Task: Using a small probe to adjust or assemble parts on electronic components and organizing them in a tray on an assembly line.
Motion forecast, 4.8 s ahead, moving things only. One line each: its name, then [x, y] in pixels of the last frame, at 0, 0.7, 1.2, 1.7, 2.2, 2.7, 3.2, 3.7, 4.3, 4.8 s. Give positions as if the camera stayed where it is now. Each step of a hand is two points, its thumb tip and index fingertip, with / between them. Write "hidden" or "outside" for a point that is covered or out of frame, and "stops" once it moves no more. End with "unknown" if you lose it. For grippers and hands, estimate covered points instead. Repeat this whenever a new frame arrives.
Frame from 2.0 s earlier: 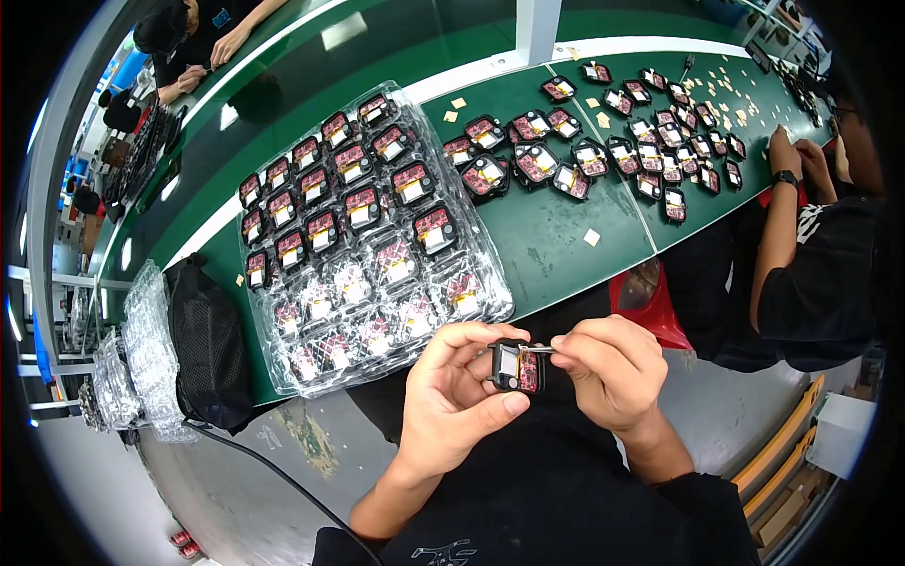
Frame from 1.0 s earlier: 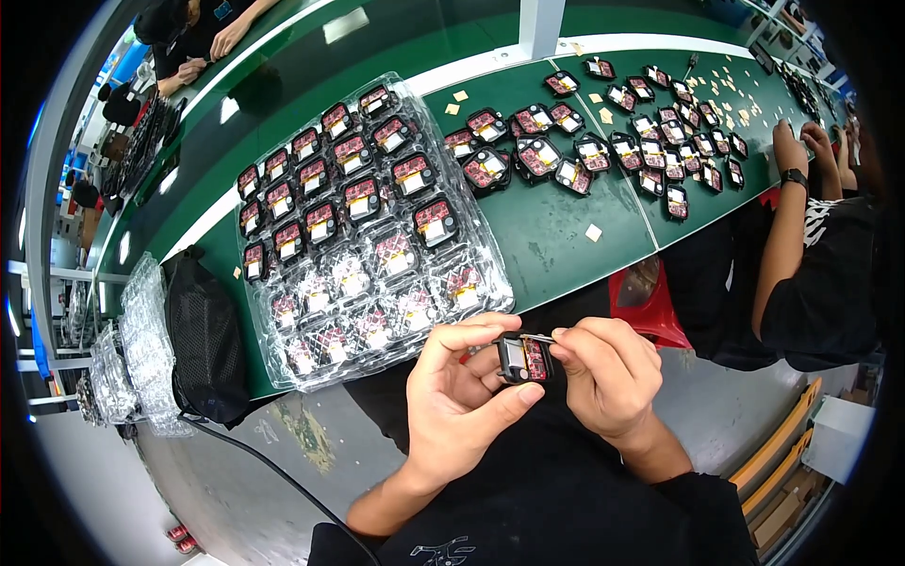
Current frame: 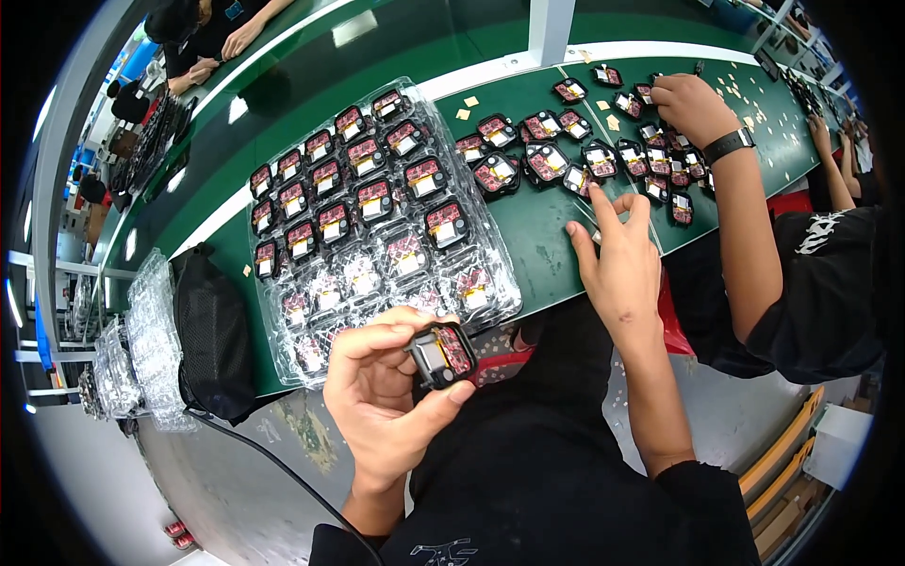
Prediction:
metal tweezers: [587, 219] [590, 270] [586, 283] [594, 404] [565, 339] [523, 345] [525, 347] [523, 345] [518, 344] [545, 309]
black module with red circuit board: [443, 355] [407, 249] [398, 254] stops
black module with red circuit board: [578, 181] [584, 241] [576, 251] [517, 366] [496, 361] [495, 365] [496, 364] [495, 367] [494, 363] [391, 328]
left hand: [467, 391]/[402, 330] [428, 271]/[396, 254] [422, 280]/[395, 264] [521, 413]/[512, 321] [507, 413]/[479, 316] [508, 411]/[477, 321] [514, 410]/[486, 323] [515, 405]/[488, 325] [507, 399]/[484, 319] [429, 350]/[376, 304]
right hand: [582, 227]/[597, 197] [580, 269]/[594, 258] [573, 277]/[590, 266] [524, 412]/[558, 363] [525, 389]/[555, 320] [550, 357]/[546, 337] [536, 358]/[546, 337] [550, 348]/[544, 335] [550, 354]/[541, 335] [549, 318]/[557, 302]

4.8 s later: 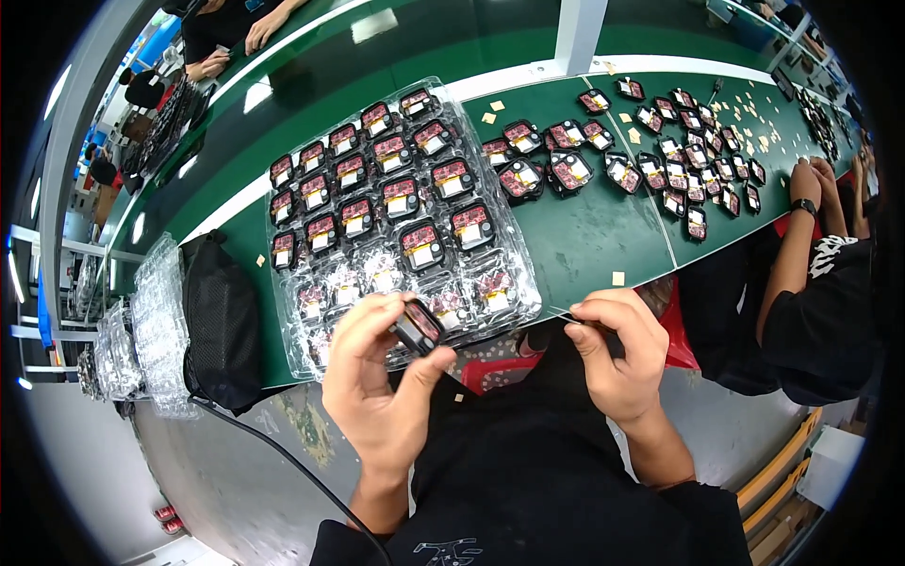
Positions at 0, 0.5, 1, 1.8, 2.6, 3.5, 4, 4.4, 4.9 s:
metal tweezers: [564, 314] [558, 240] [540, 225] [579, 331] [530, 354] [530, 357] [558, 308] [524, 217] [540, 239]
black module with red circuit board: [417, 325] [378, 267] stops
black module with red circuit board: [519, 178] [519, 178] [540, 206] [516, 384] [508, 378] [512, 382] [451, 391] [322, 300] [334, 277]
black module with red circuit board: hidden hidden [521, 183] [521, 183] [521, 183] [521, 183] [521, 183] [521, 183] [538, 219]
left hand: [449, 350]/[399, 301] [409, 295]/[380, 270] [382, 301]/[376, 269] [545, 413]/[519, 323] [511, 427]/[488, 334] [524, 426]/[498, 340] [474, 440]/[420, 356] [337, 303]/[312, 306] [352, 302]/[335, 297]
right hand: [567, 323]/[576, 308] [560, 251]/[562, 226] [534, 226]/[544, 201] [534, 354]/[540, 309] [556, 356]/[554, 341] [544, 364]/[550, 348] [547, 315]/[552, 294] [528, 231]/[530, 203] [536, 242]/[553, 223]

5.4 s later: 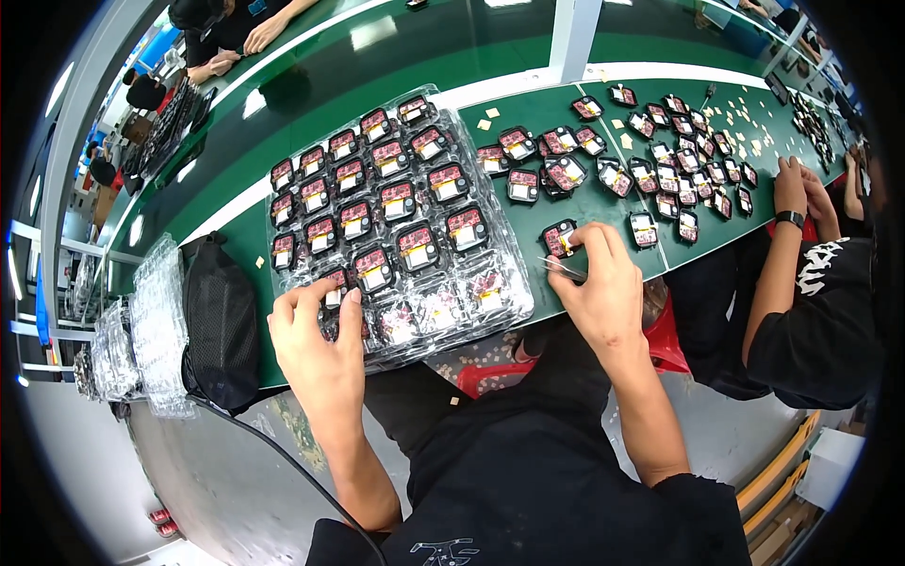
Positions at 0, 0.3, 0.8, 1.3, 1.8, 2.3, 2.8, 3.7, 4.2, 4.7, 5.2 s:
metal tweezers: [564, 267] [588, 312] [567, 408] [511, 361] [515, 362] [514, 358] [585, 283] [622, 293] [552, 407] [516, 358] [517, 362]
black module with red circuit board: [561, 238] [550, 261] [485, 381] [481, 377] [487, 380] [489, 375] [435, 391] [296, 293] stops
black module with red circuit board: [643, 229] [643, 229] [643, 229] [643, 229] [643, 229] [643, 229] [643, 229] [602, 265] [499, 384] [486, 376] [485, 378]
left hand: [350, 298]/[330, 295] [360, 315]/[331, 292] [475, 408]/[497, 341] [481, 414]/[474, 330] [495, 417]/[478, 336] [505, 411]/[484, 334] [451, 429]/[411, 351] [309, 313]/[286, 294] [512, 425]/[493, 336] [489, 413]/[476, 334] [493, 413]/[480, 334]
right hand: [557, 264]/[578, 239] [554, 296]/[581, 259] [519, 406]/[542, 347] [539, 368]/[535, 351] [529, 370]/[532, 353] [536, 368]/[540, 353] [586, 298]/[595, 271] [597, 289]/[614, 268] [503, 436]/[535, 376] [530, 365]/[538, 347] [526, 369]/[534, 356]

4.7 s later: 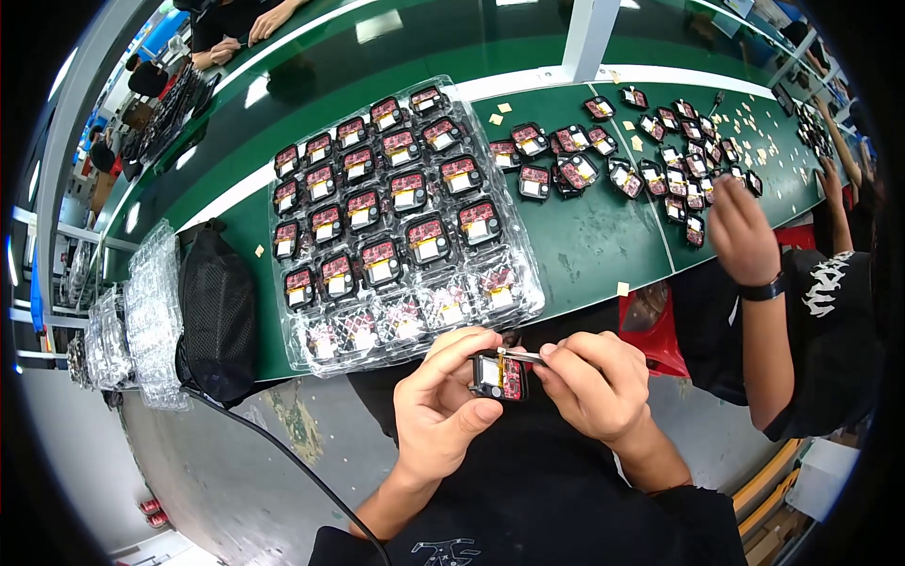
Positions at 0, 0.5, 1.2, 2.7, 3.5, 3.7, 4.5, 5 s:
metal tweezers: [525, 357] [525, 360] [521, 357] [648, 254] [614, 344] [555, 410] [537, 361] [518, 361]
black module with red circuit board: [499, 375] [498, 376] [499, 371] [311, 348] [307, 338] stops
black module with red circuit board: hidden [639, 232] [639, 232] [630, 243] [580, 344] [521, 399] [497, 378] [497, 379]
left hand: [499, 413]/[485, 331] [503, 413]/[489, 331] [508, 405]/[490, 329] [331, 365]/[313, 351] [470, 428]/[462, 379] [509, 418]/[515, 359] [506, 417]/[474, 334] [517, 420]/[485, 339]
right hand: [537, 364]/[548, 346] [533, 368]/[543, 355] [533, 363]/[541, 353] [621, 252]/[647, 236] [563, 374]/[598, 306] [526, 426]/[532, 377] [525, 379]/[539, 330] [544, 367]/[539, 352]

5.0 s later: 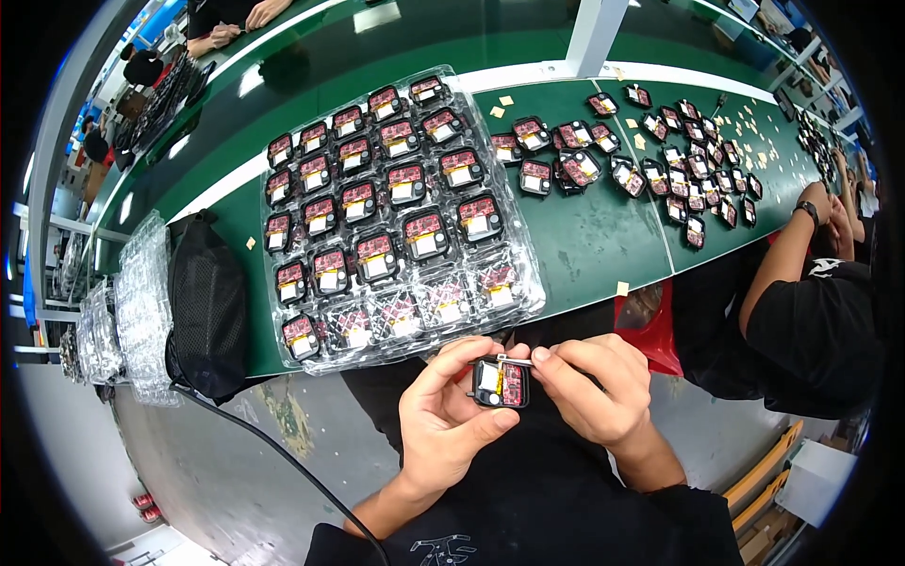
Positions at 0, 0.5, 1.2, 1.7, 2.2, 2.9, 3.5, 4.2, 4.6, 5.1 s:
metal tweezers: [518, 361] [523, 360] [523, 362] [515, 362] [514, 370] [592, 192] [610, 270] [533, 371] [501, 362] [503, 365]
black module with red circuit board: [501, 382] [499, 380] [500, 382] [497, 380] [478, 389] [323, 345] [342, 323] [336, 329] stops
black module with red circuit board: [580, 167] [580, 167] [580, 167] [580, 167] [580, 167] [578, 185] [584, 244] [486, 391] [477, 382] [484, 386]
left hand: [516, 422]/[485, 338] [514, 414]/[485, 338] [519, 416]/[490, 333] [516, 414]/[491, 334] [501, 418]/[471, 345] [348, 350]/[319, 344] [388, 348]/[355, 321] [488, 423]/[491, 355] [497, 422]/[458, 347] [506, 424]/[466, 352]
right hand: [544, 367]/[540, 353] [538, 366]/[541, 347] [534, 369]/[541, 351] [531, 371]/[536, 354] [526, 379]/[527, 358] [571, 197]/[590, 177] [569, 268]/[591, 236] [496, 415]/[506, 342] [531, 364]/[524, 347] [518, 375]/[518, 356]

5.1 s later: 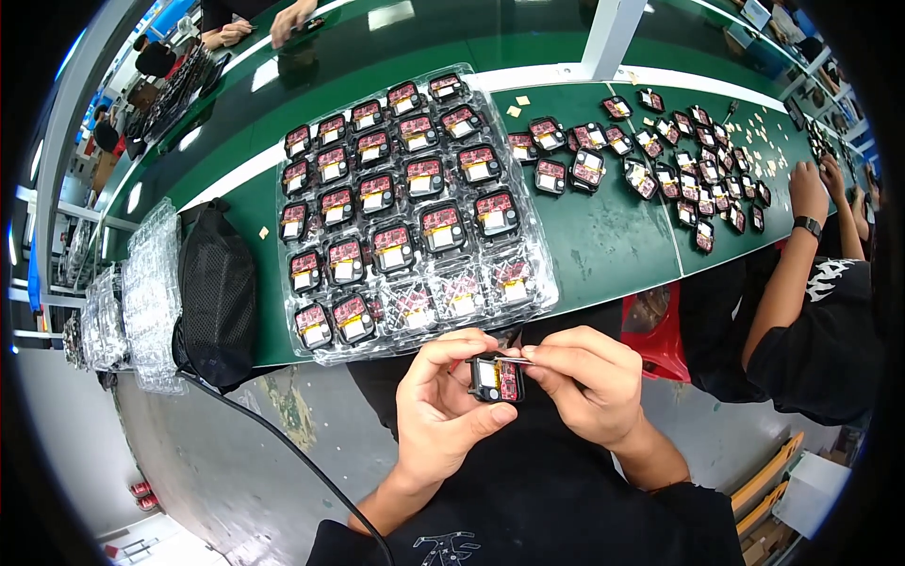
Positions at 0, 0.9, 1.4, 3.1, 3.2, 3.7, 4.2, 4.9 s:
metal tweezers: [513, 359] [515, 354] [515, 356] [607, 263] [635, 204] [630, 241] [622, 347] [568, 417]
black module with red circuit board: [496, 378] [494, 369] [498, 372] [433, 375] [394, 352] [393, 321] [403, 303] [403, 303]
black module with red circuit board: [639, 178] [639, 178] [639, 178] [639, 178] [639, 178] [626, 213] [588, 287] [510, 375]
left hand: [515, 418]/[478, 345] [514, 404]/[482, 338] [520, 406]/[484, 337] [467, 400]/[407, 347] [427, 363]/[373, 340] [420, 325]/[388, 326] [484, 379]/[455, 358] [507, 412]/[490, 334]
right hand: [528, 370]/[529, 350] [540, 361]/[536, 344] [540, 366]/[536, 349] [594, 268]/[602, 241] [624, 220]/[640, 194] [623, 236]/[637, 224] [575, 319]/[612, 284] [508, 421]/[526, 368]

